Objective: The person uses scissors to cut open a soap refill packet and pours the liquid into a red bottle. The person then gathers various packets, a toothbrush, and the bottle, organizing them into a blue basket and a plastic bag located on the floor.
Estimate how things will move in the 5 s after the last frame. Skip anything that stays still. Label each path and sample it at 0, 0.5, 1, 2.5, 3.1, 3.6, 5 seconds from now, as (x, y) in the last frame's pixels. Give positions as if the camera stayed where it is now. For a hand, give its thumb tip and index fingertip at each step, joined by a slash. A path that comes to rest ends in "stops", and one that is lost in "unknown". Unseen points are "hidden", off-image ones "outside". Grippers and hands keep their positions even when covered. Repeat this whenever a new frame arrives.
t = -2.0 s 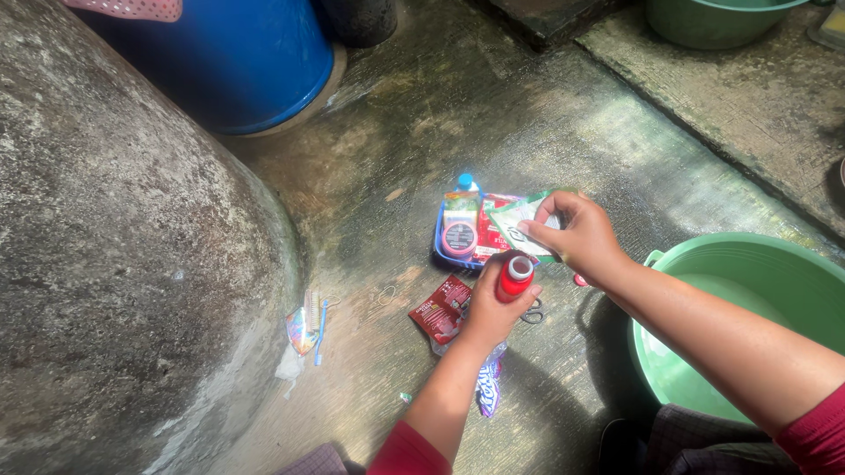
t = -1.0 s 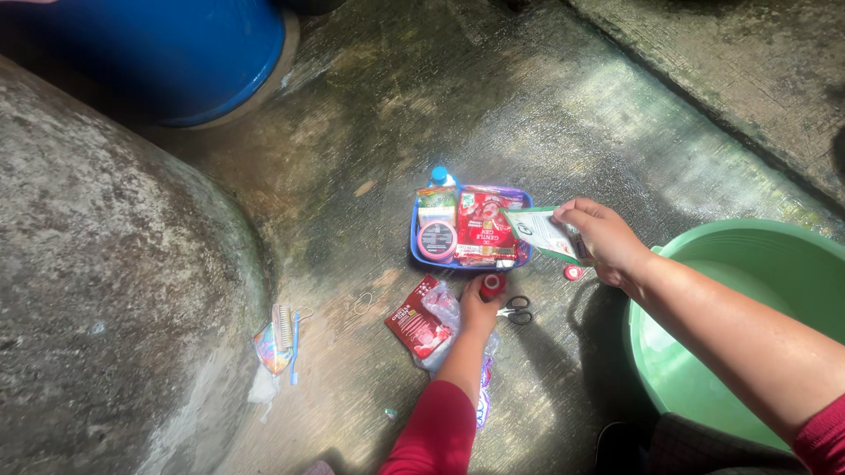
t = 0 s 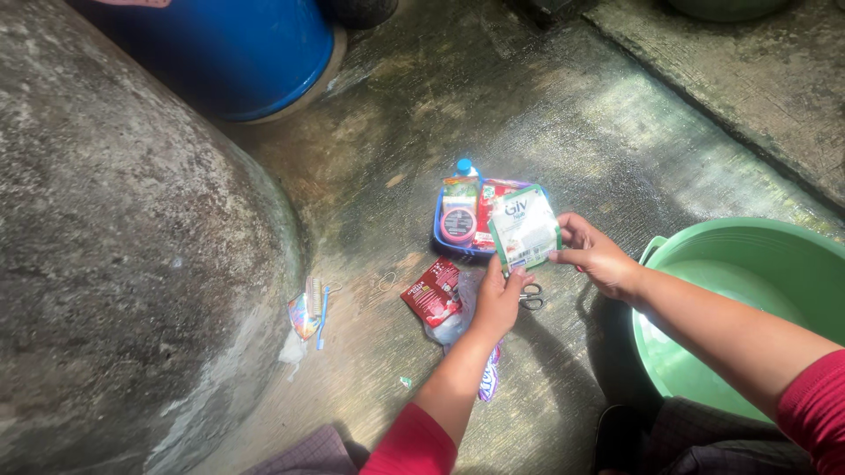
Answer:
green and white Giv soap refill packet: (526, 228) (551, 265) (551, 293) (529, 282) stops
left hand: (521, 269)/(515, 246) (545, 294)/(550, 281) (549, 313)/(557, 300) (535, 305)/(540, 302) (529, 300)/(537, 306) (526, 296)/(534, 305) (520, 288)/(529, 298)
right hand: (555, 259)/(551, 235) (576, 250)/(561, 245) (561, 280)/(555, 284) (533, 306)/(538, 315) (539, 301)/(545, 314) (531, 296)/(541, 310) (530, 284)/(539, 296)

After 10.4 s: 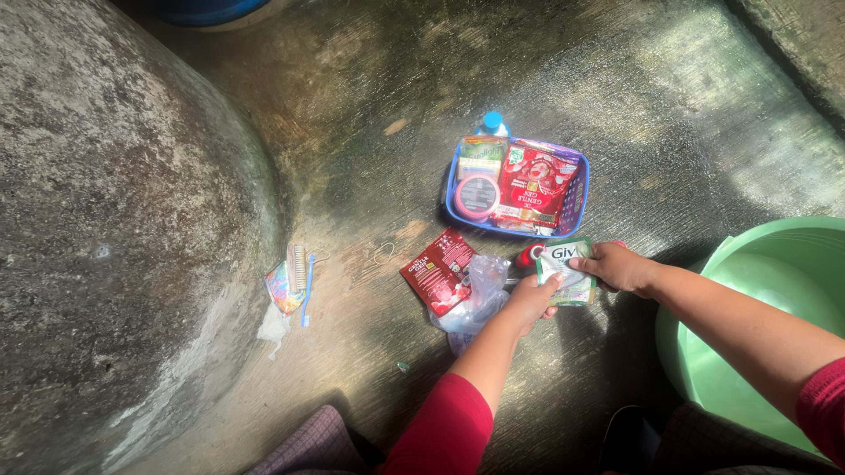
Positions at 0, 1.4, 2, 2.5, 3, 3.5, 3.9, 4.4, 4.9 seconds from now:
right hand: (570, 262)/(578, 275) (573, 281)/(569, 271) (564, 274)/(572, 273) (562, 270)/(578, 269) (564, 270)/(570, 262) (563, 265)/(569, 264) (561, 266)/(564, 263) (568, 261)/(566, 244) (571, 258)/(564, 245)

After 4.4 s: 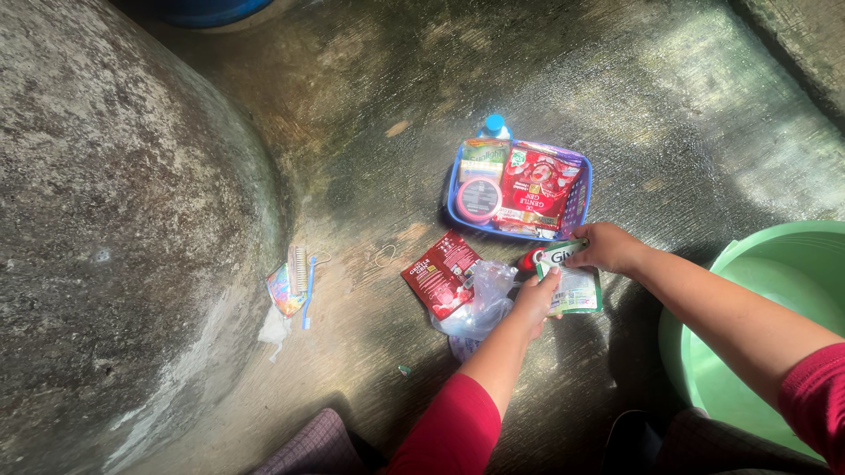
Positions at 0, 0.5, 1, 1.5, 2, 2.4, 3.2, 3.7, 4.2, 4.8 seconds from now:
right hand: (568, 265)/(566, 248) (571, 262)/(564, 249) (561, 261)/(565, 248) (563, 270)/(561, 249) (551, 261)/(557, 247) (551, 266)/(551, 254) (542, 265)/(552, 260) (540, 261)/(553, 253) (544, 257)/(548, 244) (566, 253)/(560, 242)

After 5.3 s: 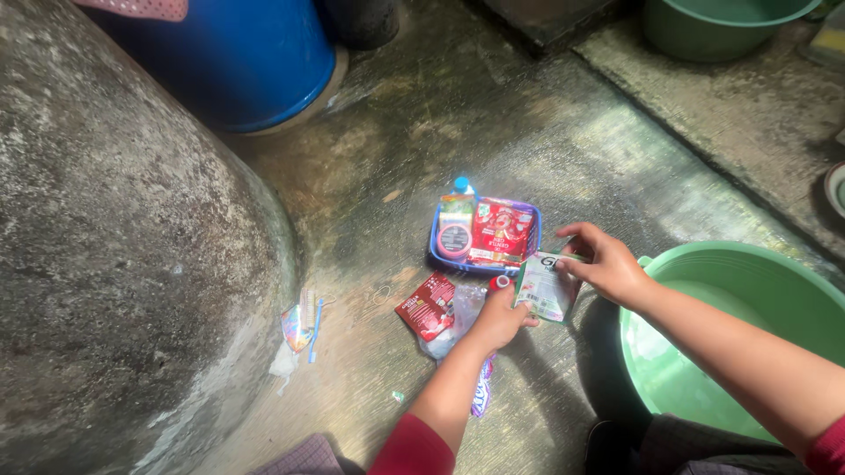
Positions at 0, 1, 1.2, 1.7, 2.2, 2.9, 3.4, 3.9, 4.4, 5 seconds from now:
green and white Giv soap refill packet: (548, 285) (592, 245) (587, 248) (571, 252) (568, 253) (587, 271) (598, 275) (589, 277) (583, 285) (571, 295)
left hand: (530, 305)/(536, 285) (581, 283)/(588, 277) (585, 288)/(594, 279) (579, 301)/(576, 279) (567, 292)/(581, 290) (579, 310)/(575, 331) (571, 303)/(594, 313) (567, 300)/(589, 310) (567, 294)/(585, 298) (561, 295)/(573, 293)
right hand: (563, 265)/(559, 237) (595, 278)/(600, 267) (586, 283)/(587, 265) (562, 304)/(578, 295) (583, 286)/(583, 293) (587, 306)/(583, 310) (588, 301)/(581, 319) (582, 304)/(613, 332) (578, 300)/(564, 309) (572, 297)/(562, 299)

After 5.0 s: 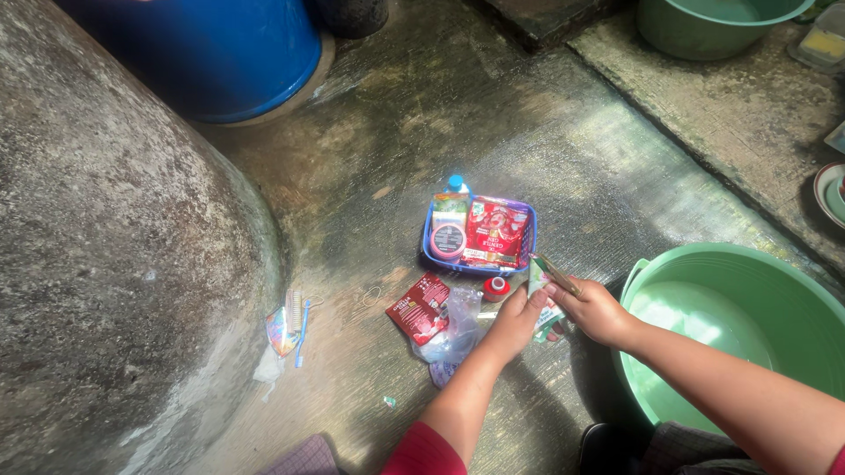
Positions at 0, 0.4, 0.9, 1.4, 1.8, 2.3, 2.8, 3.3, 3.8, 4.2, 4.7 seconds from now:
green and white Giv soap refill packet: (551, 290) (538, 314) (512, 312) (508, 306) (504, 303) (510, 314) (510, 309) (514, 319) (515, 320) (516, 323) (514, 316)
left hand: (539, 290)/(552, 288) (532, 309)/(543, 312) (513, 311)/(520, 319) (508, 313)/(515, 315) (506, 306)/(510, 319) (503, 298)/(514, 299) (498, 301)/(510, 307) (501, 297)/(511, 299) stops
right hand: (551, 292)/(542, 294) (540, 310)/(541, 313) (520, 316)/(519, 310) (515, 310)/(516, 308) (508, 301)/(513, 308) (508, 297)/(514, 305) (503, 297)/(505, 298) (507, 296)/(506, 296) (505, 298)/(506, 297) (499, 294)/(505, 298) (498, 293)/(498, 297)

